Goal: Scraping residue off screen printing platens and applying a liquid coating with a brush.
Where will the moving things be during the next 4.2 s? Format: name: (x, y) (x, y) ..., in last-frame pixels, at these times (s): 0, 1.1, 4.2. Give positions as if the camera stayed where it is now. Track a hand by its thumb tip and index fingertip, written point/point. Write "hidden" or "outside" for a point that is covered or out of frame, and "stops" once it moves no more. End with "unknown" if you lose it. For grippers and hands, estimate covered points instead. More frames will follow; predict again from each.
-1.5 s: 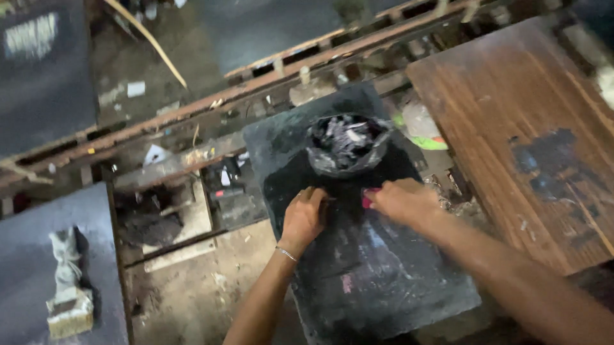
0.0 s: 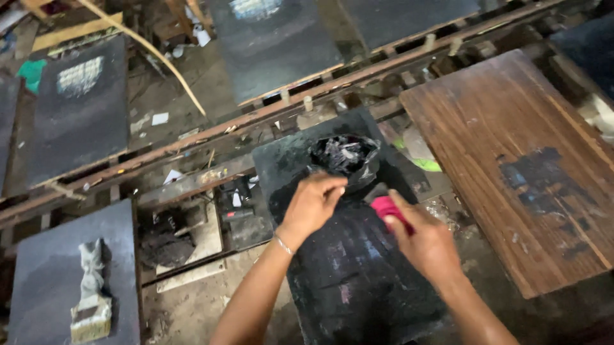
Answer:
pink-handled scraper: (388, 209) (419, 296) hidden
left hand: (343, 190)/(352, 183) (329, 210)/(334, 201) outside
right hand: (389, 221)/(389, 193) (433, 330)/(431, 293) (147, 297)/(147, 277)

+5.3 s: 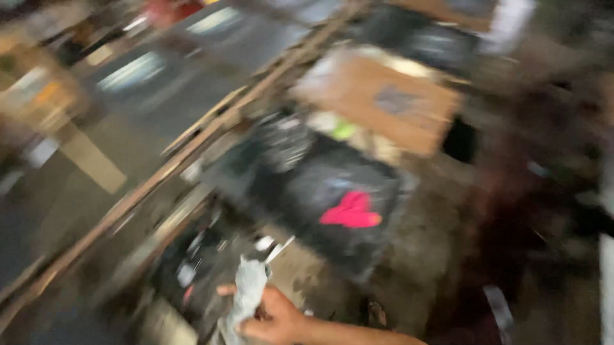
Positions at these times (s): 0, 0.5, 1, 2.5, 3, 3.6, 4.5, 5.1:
wide brush with cloth-wrapped handle: (246, 302) (522, 213) (575, 169) outside outside outside outside outside
clear plastic bottle with blue cap: hidden hidden (494, 104) outside outside outside outside outside
right hand: (237, 324)/(223, 289) (530, 212)/(520, 206) (584, 156)/(572, 156) outside outside outside outside outside

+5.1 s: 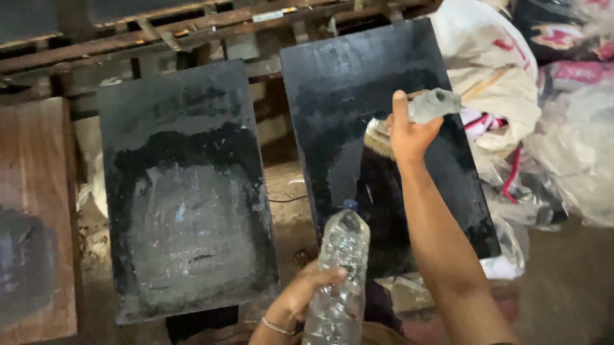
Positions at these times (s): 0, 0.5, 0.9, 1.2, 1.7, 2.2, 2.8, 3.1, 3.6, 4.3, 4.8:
wide brush with cloth-wrapped handle: (408, 117) (476, 116) (464, 141) (441, 140) (427, 193) (400, 213) (442, 164) (390, 165) (462, 141) (509, 254) (491, 119)
clear plastic bottle with blue cap: (339, 281) (414, 261) (386, 251) (345, 229) (282, 201) (290, 165) (293, 158) (284, 164) (310, 170) (366, 173) (374, 159)
left hand: (343, 270)/(344, 264) (417, 237)/(420, 245) (393, 245)/(389, 230) (351, 234)/(348, 202) (298, 223)/(308, 173) (304, 186)/(317, 152) (311, 180)/(324, 141) (306, 183)/(312, 143) (333, 192)/(343, 150) (388, 190)/(411, 161) (396, 182)/(412, 144)
right hand: (397, 96)/(404, 115) (464, 97)/(464, 107) (449, 129)/(443, 142) (444, 121)/(441, 130) (439, 170)/(428, 184) (383, 188)/(387, 200) (423, 165)/(433, 151) (398, 181)/(377, 165) (443, 149)/(454, 143) (516, 261)/(483, 239) (490, 137)/(482, 120)

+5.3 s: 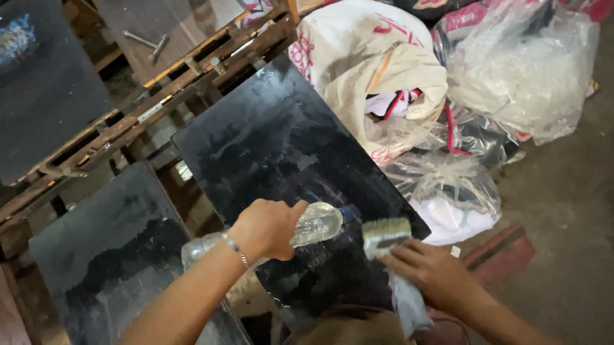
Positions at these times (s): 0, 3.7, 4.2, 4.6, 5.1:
wide brush with cloth-wrapped handle: (397, 268) outside (398, 173) (378, 171) (251, 317)
clear plastic bottle with blue cap: (267, 237) outside outside outside outside
left hand: (286, 251)/(302, 208) outside unknown
right hand: (416, 271)/(381, 256) outside (398, 186)/(382, 175) (387, 165)/(371, 159) (258, 326)/(234, 308)

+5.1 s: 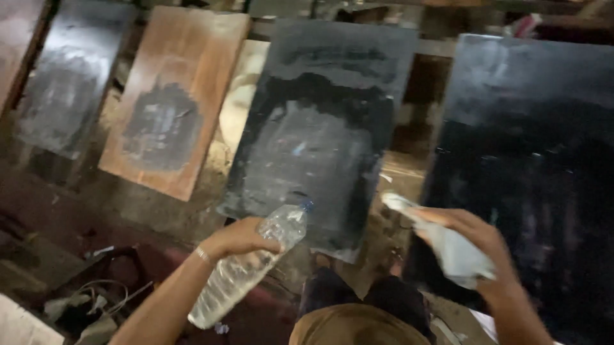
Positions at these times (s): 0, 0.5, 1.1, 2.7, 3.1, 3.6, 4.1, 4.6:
wide brush with cloth-wrapped handle: (439, 240) (341, 177) (292, 230) (261, 116) (236, 185) (355, 228) (380, 91) (334, 140)
clear plastic bottle with blue cap: (251, 264) (213, 182) (215, 158) hidden hidden (190, 317) (206, 320) (206, 320)
left hand: (283, 248)/(281, 229) (238, 196)/(240, 183) (254, 167)/(256, 156) unknown
right hand: (442, 252)/(425, 217) (341, 194)/(338, 174) (293, 223)/(281, 223) (259, 120)/(260, 115) (242, 189)/(219, 190) (361, 236)/(343, 238) (370, 107)/(366, 94) (331, 154)/(322, 148)

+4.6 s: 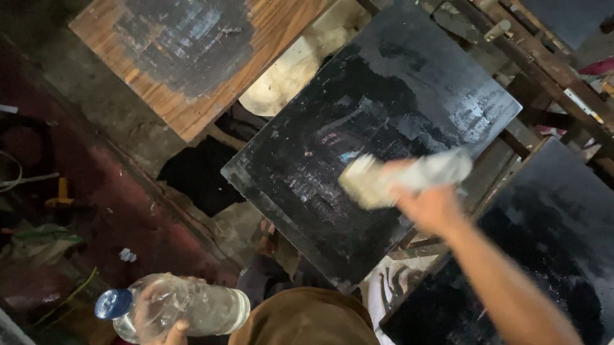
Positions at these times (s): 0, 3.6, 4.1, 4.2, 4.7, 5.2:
wide brush with cloth-wrapped handle: (403, 178) (358, 281) (314, 263) (273, 254) (187, 197) (107, 180)
clear plastic bottle with blue cap: (175, 309) hidden (66, 250) (53, 251) outside outside
right hand: (390, 189)/(385, 177) (365, 278)/(360, 263) (308, 265)/(312, 254) (265, 256)/(264, 241) (172, 196)/(183, 188) (88, 179)/(103, 168)

